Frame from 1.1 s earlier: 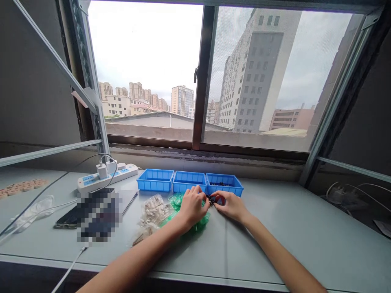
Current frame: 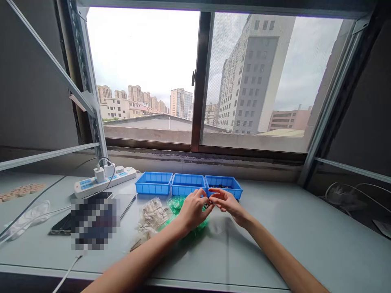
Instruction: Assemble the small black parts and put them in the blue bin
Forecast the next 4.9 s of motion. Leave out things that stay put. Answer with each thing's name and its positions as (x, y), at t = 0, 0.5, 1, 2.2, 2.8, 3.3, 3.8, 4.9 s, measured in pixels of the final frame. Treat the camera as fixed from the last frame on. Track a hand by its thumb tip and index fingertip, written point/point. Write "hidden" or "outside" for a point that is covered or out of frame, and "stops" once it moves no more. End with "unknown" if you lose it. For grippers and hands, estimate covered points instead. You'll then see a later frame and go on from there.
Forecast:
small black part: (209, 199) (210, 198) (211, 193) (206, 192) (207, 191) (209, 196) (208, 195) (205, 195)
left hand: (212, 205)/(210, 207) (211, 202)/(210, 203) (212, 201)/(208, 201) (205, 191)/(203, 197) (205, 191)/(205, 193) (210, 197)/(208, 196) (205, 199)/(205, 197) (206, 198)/(206, 198)

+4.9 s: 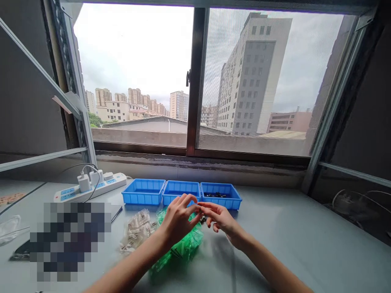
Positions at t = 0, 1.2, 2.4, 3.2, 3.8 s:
small black part: (199, 208) (211, 197) hidden hidden hidden
left hand: (199, 211)/(200, 211) (204, 213)/(203, 213) (203, 219)/(202, 221) (201, 220)/(200, 223) (201, 223)/(200, 225)
right hand: (200, 209)/(195, 206) (213, 196)/(210, 197) (210, 214)/(206, 208) (206, 226)/(200, 215) (208, 219)/(202, 213)

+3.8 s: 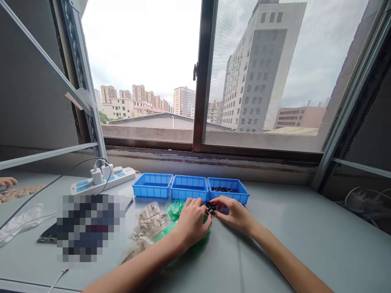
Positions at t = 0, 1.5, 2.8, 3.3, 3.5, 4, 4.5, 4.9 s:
left hand: (209, 214)/(208, 217) (214, 216)/(213, 221) (203, 202)/(203, 205) (208, 206)/(209, 202) stops
right hand: (215, 211)/(209, 205) (216, 212)/(211, 208) (216, 209)/(214, 209) (210, 203)/(208, 203) (210, 202)/(209, 204) (210, 203)/(207, 205) (210, 206)/(208, 203) (212, 201)/(208, 200)

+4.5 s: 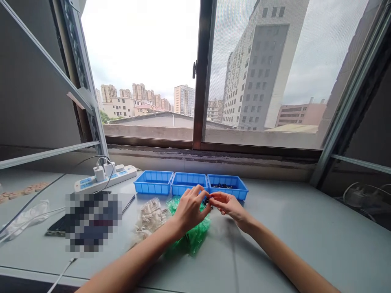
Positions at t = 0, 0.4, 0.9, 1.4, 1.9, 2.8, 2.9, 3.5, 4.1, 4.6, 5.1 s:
small black part: (208, 199) (210, 196) (210, 195) (213, 189) (215, 190) (213, 194) stops
left hand: (207, 202)/(208, 199) (207, 201)/(208, 198) (207, 196)/(210, 195) (210, 197)/(209, 190) (212, 201)/(215, 191) (212, 203)/(213, 192) (212, 202)/(214, 193) (211, 200)/(209, 197) stops
right hand: (208, 201)/(207, 198) (211, 196)/(207, 195) (210, 197)/(207, 188) (215, 193)/(213, 183) (215, 189)/(214, 183) (213, 195)/(210, 187) (213, 195)/(210, 188) (210, 196)/(208, 192) (209, 199)/(206, 191) (211, 196)/(208, 197) (212, 197)/(210, 193)

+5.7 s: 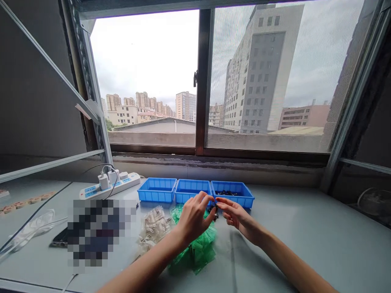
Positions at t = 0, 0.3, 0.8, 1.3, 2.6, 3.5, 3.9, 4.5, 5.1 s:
small black part: (216, 203) (217, 203) (215, 203) (220, 196) hidden hidden hidden hidden hidden
small black part: hidden hidden hidden hidden hidden hidden (215, 211) (215, 211) (221, 197)
left hand: (213, 207)/(213, 203) (214, 210)/(214, 204) (214, 205)/(213, 204) (211, 206)/(209, 206) (210, 208)/(210, 211) (214, 210)/(213, 215) (215, 214)/(213, 215) (214, 215)/(213, 213) (219, 216)/(217, 218)
right hand: (217, 204)/(214, 200) (216, 206)/(215, 200) (216, 206)/(212, 201) (222, 196)/(216, 198) (217, 211)/(217, 213) (214, 218)/(214, 220) (215, 210)/(220, 214) (214, 209)/(214, 212) (221, 197)/(219, 202)

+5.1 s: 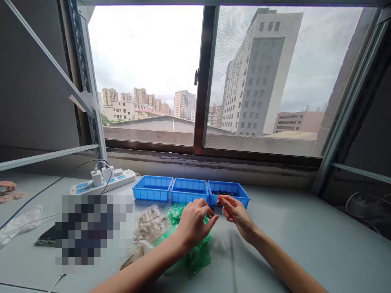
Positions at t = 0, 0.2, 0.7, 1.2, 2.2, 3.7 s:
small black part: (219, 198) (216, 203) stops
left hand: (216, 217)/(213, 219) (215, 214)/(214, 214) (215, 207)/(213, 208) (213, 204)/(213, 204) (217, 208)/(215, 213) (216, 203)/(215, 204)
right hand: (218, 198)/(216, 202) (217, 202)/(214, 204) (215, 203)/(212, 207) (215, 205)/(211, 200) stops

